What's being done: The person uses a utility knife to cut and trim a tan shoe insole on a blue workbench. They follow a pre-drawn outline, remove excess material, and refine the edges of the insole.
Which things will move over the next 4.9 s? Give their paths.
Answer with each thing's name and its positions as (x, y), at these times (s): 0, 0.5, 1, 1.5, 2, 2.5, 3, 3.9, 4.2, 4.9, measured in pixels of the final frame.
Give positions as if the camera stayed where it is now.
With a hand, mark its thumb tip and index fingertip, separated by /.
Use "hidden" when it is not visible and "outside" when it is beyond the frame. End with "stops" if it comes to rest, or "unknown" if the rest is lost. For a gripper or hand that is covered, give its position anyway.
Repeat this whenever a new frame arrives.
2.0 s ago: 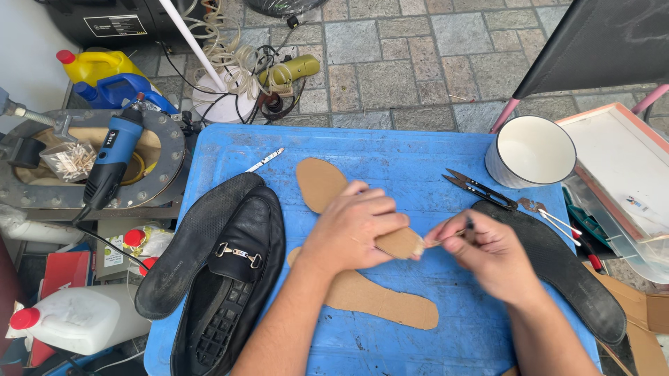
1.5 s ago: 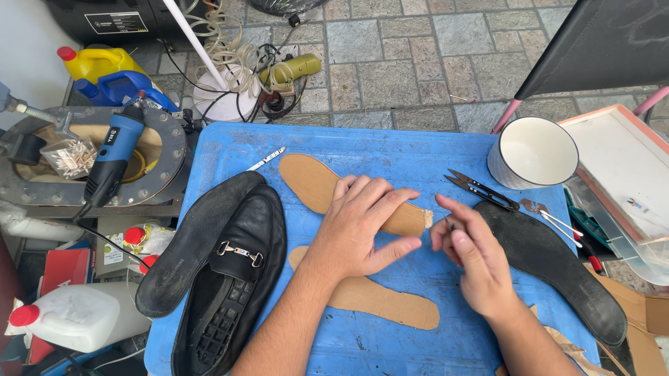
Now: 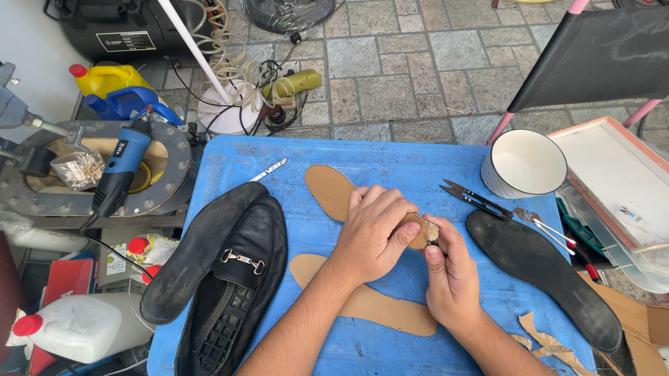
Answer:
tan insole: (355, 205) (363, 201) (351, 199) (362, 201) (359, 204) (357, 196) (357, 197) (339, 191) (347, 187) (400, 181)
slim utility knife: (431, 244) (431, 233) (424, 237) (426, 243) (431, 244) (436, 237) (438, 237) (423, 229) (417, 234) (431, 237)
left hand: (422, 224)/(414, 211) (404, 228)/(378, 194) (406, 224)/(391, 207) (402, 224)/(390, 210) (407, 229)/(393, 214) (401, 224)/(388, 209) (405, 228)/(391, 212) (402, 226)/(383, 212) (399, 226)/(381, 213) (377, 239)/(376, 201)
right hand: (428, 247)/(430, 218) (429, 239)/(431, 207) (421, 246)/(429, 209) (424, 250)/(427, 216) (430, 246)/(428, 225) (429, 249)/(421, 219) (430, 246)/(423, 222) (420, 239)/(418, 217) (427, 245)/(416, 220) (447, 228)/(447, 201)

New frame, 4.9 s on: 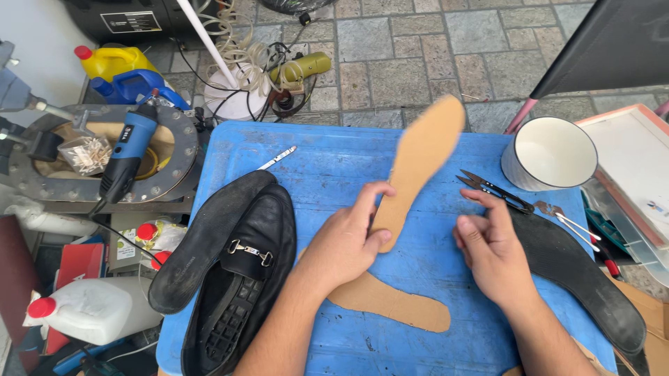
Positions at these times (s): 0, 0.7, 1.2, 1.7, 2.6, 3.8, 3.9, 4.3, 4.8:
tan insole: (412, 173) (337, 236) (372, 245) (386, 239) (396, 247) (387, 241) (381, 238) (382, 238) (387, 243)
slim utility knife: (444, 232) (458, 236) (409, 270) (419, 262) (424, 259) (410, 255) (408, 259) (417, 248) (413, 249)
left hand: (387, 234)/(386, 194) (318, 168)/(306, 154) (366, 192)/(365, 173) (385, 193)/(386, 173) (383, 203)/(382, 172) (377, 194)/(375, 168) (373, 187)/(372, 162) stops
right hand: (460, 222)/(461, 193) (450, 239)/(441, 221) (406, 277)/(395, 257) (409, 267)/(400, 250) (414, 259)/(406, 244) (414, 260)/(396, 240) (414, 265)/(398, 242) (423, 251)/(413, 246) (411, 257)/(400, 233)

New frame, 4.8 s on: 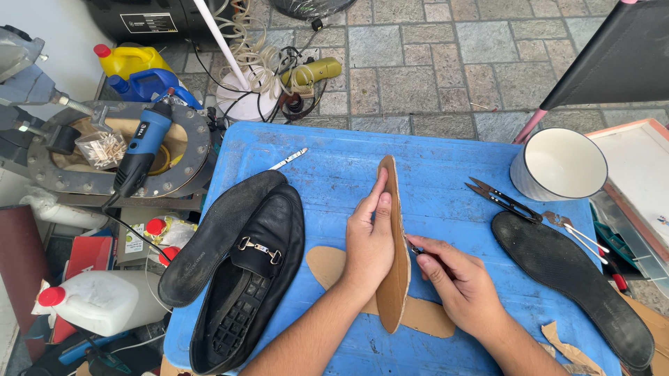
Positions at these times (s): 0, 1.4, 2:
tan insole: (398, 247) (417, 261) (418, 255)
slim utility knife: (423, 254) (427, 242) (452, 220)
left hand: (387, 195)/(384, 169) (404, 216)/(401, 187) (407, 216)/(399, 186)
right hand: (421, 262)/(411, 238) (426, 247)/(421, 226) (453, 230)/(444, 209)

